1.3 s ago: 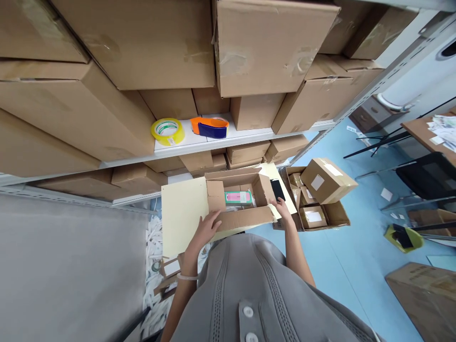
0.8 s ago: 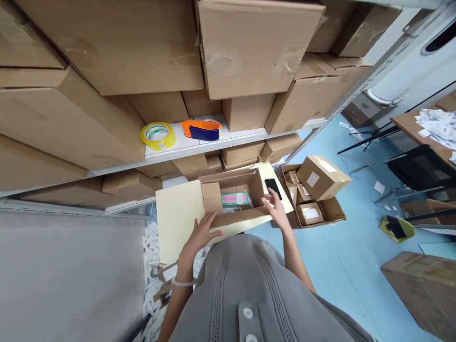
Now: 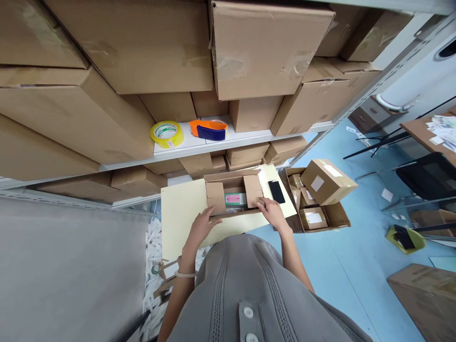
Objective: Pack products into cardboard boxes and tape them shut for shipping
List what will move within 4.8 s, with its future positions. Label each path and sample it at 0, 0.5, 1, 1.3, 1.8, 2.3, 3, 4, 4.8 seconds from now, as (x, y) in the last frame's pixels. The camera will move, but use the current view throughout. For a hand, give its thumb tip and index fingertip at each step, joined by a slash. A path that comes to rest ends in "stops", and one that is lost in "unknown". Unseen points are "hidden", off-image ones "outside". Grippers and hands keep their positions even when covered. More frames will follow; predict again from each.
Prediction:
small cardboard box with white label: (234, 196) (234, 194) (233, 195) (234, 195) (236, 195) (234, 196) (218, 197) stops
orange and blue tape dispenser: (209, 130) (209, 130) (209, 130) (209, 130) (209, 130) (209, 130) (209, 130) (216, 148) (232, 186)
left hand: (219, 220)/(217, 208) (215, 204)/(201, 193) (214, 204)/(202, 197) (213, 204)/(201, 197) (233, 200)/(228, 187) (236, 200)/(233, 188) (217, 200)/(214, 189) stops
right hand: (258, 203)/(257, 199) (264, 206)/(265, 194) (238, 179)/(238, 167) (235, 188)/(237, 174) (235, 201)/(235, 189) (256, 191)/(261, 181) (236, 173)/(238, 162) (226, 159)/(223, 152) (240, 188)/(240, 190)

